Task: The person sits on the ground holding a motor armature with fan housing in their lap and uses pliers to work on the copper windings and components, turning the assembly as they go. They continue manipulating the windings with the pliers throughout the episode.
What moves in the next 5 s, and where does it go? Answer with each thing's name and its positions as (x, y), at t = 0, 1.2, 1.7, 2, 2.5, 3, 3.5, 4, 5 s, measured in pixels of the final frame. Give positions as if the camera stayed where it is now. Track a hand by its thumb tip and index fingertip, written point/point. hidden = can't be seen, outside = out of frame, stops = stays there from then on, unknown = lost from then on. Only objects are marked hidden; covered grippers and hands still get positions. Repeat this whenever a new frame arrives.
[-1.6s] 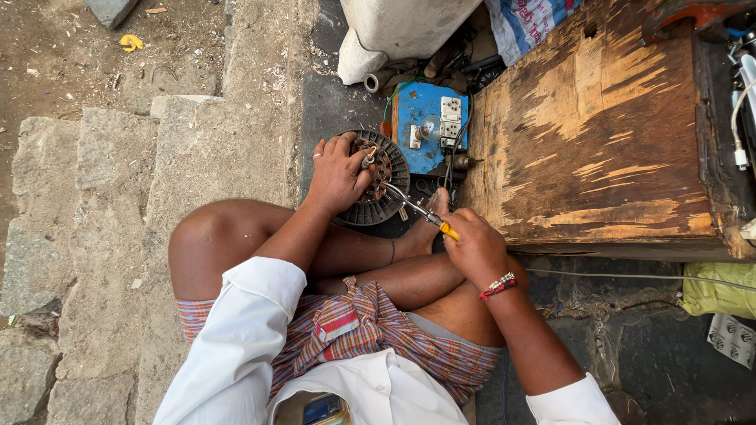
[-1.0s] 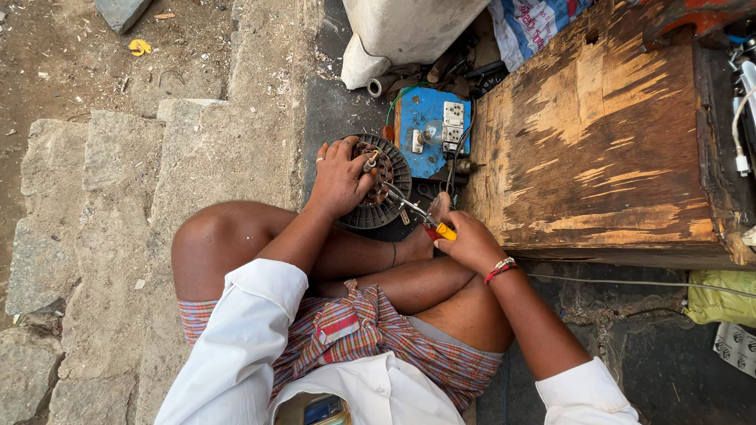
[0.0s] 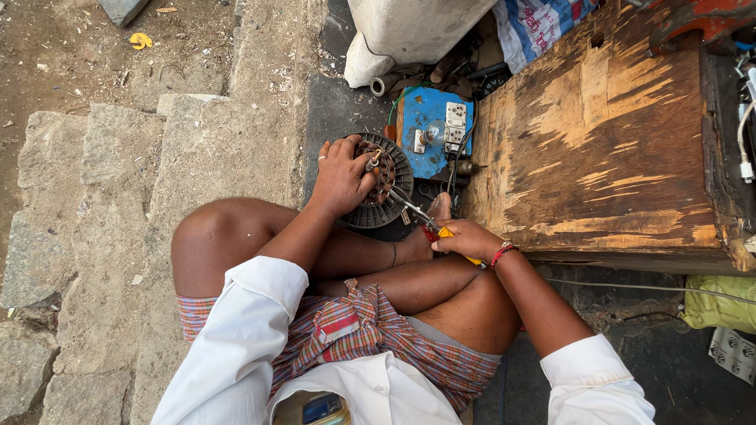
right hand: (434, 248)/(425, 233) (430, 238)/(442, 243) (428, 243)/(451, 247) (432, 243)/(452, 240) (427, 243)/(444, 250) (431, 236)/(444, 243) (451, 214)/(461, 220) (434, 236)/(451, 244) (422, 236)/(444, 241)

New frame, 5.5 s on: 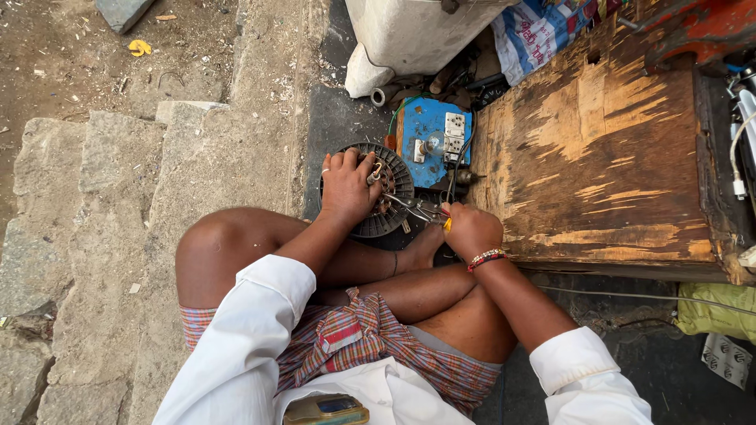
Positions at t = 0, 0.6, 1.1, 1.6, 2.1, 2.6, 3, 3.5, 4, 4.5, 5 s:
right hand: (445, 213)/(456, 217) (452, 213)/(460, 212) (425, 238)/(439, 238) (433, 240)/(448, 230) (450, 224)/(458, 218) (445, 219)/(448, 206) (442, 222)/(454, 214) (438, 229)/(448, 216) (432, 226)/(444, 217) (430, 227)/(439, 212) (427, 232)/(438, 228)

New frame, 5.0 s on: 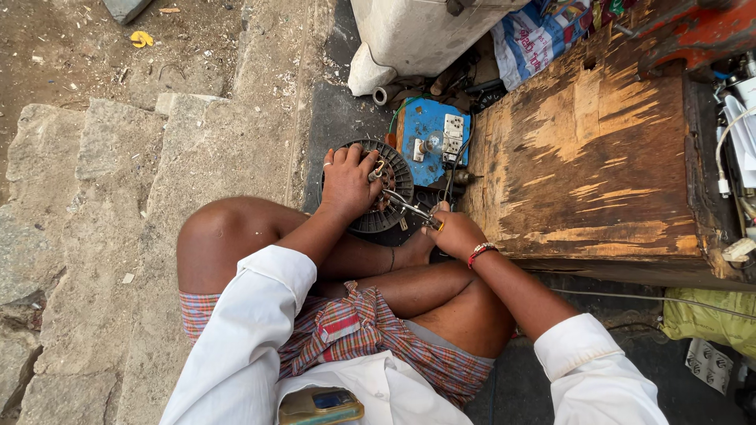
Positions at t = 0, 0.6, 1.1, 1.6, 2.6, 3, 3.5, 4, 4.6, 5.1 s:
pliers with yellow and red handles: (430, 218) (426, 217) (429, 220) (429, 214) (426, 208) (418, 224) (425, 210) (422, 199) (426, 208) (428, 214)
left hand: (379, 181)/(374, 150) (376, 180)/(371, 151) (374, 179)/(369, 149) (371, 180)/(365, 152) stops
right hand: (424, 231)/(434, 228) (437, 225)/(443, 218) (438, 238)/(447, 224) (437, 219)/(449, 217) (445, 209)/(452, 210) (413, 237)/(424, 234) (440, 212)/(448, 214) (448, 199)/(450, 196) (419, 185)/(422, 178) (431, 220)/(442, 213)

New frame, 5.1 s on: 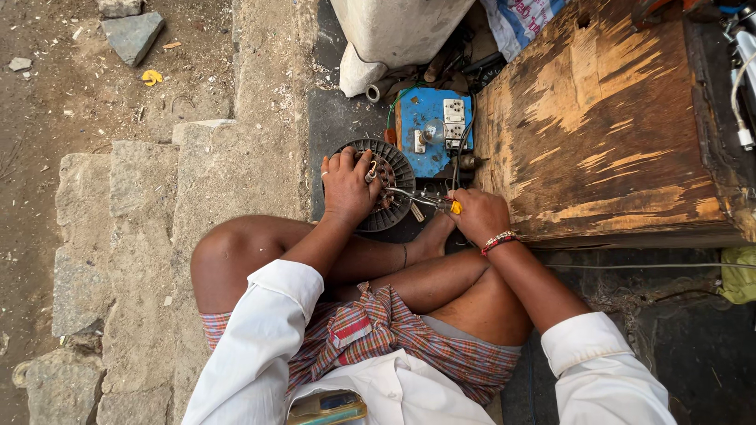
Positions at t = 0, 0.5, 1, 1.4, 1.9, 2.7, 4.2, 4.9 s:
pliers with yellow and red handles: (442, 203) (442, 203) (443, 201) (442, 197) (446, 187) (423, 132) (441, 197) (442, 186)
left hand: (378, 177)/(367, 150) (378, 175)/(368, 148) (380, 174)/(368, 147) (380, 172)/(368, 146) (386, 173)/(374, 145) (390, 171)/(382, 140) (381, 170)/(373, 145) (381, 170)/(371, 143)
right hand: (446, 209)/(456, 201) (455, 209)/(453, 197) (441, 213)/(448, 198) (444, 209)/(453, 195) (457, 198)/(471, 188) (418, 172)/(420, 154) (438, 213)/(454, 210) (453, 197)/(456, 184)

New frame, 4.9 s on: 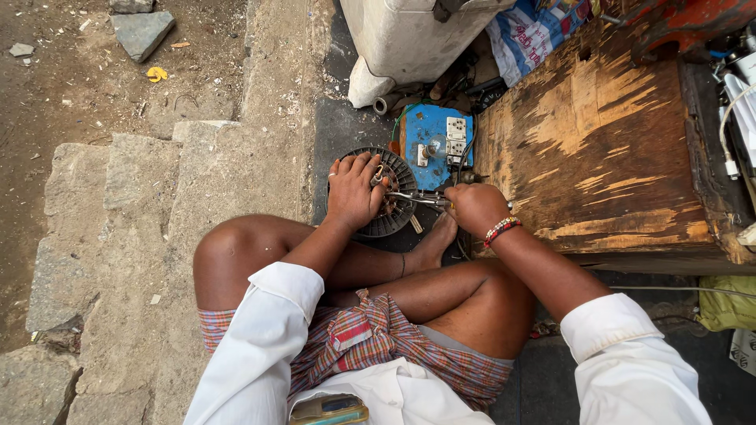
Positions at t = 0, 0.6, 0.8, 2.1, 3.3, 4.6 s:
pliers with yellow and red handles: (439, 201) (440, 208) (438, 211) (441, 216) (440, 209) (434, 227)
right hand: (450, 212)/(453, 200) (436, 221)/(448, 209) (434, 225)/(448, 216) (427, 229)/(444, 220) (446, 220)/(456, 211) (441, 250)/(444, 247)

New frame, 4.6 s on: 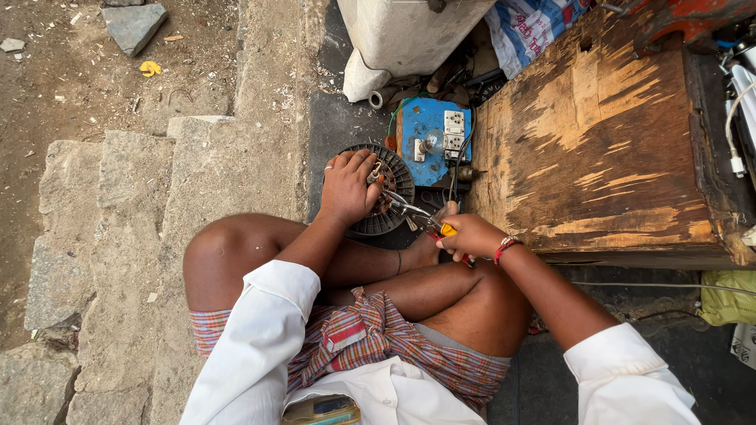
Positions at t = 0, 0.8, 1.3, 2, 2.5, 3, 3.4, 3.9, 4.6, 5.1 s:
pliers with yellow and red handles: (432, 223) (435, 218) (431, 221) (434, 210) (433, 209) (437, 208) (439, 206) (438, 213) (432, 201) (406, 188)
left hand: (376, 180)/(371, 153) (377, 180)/(371, 154) (375, 181)/(371, 155) (379, 179)/(371, 154) (384, 180)/(376, 154) (388, 176)/(379, 153) (390, 176)/(378, 151) (392, 176)/(378, 149) (385, 174)/(375, 153) (390, 177)/(378, 157)
right hand: (439, 246)/(442, 243) (436, 231)/(439, 217) (428, 240)/(425, 226) (448, 222)/(443, 198) (443, 220)/(438, 196) (437, 225)/(438, 205) (443, 218)/(452, 207) (434, 223)/(448, 216) (451, 202)/(453, 200) (433, 186)/(437, 182)

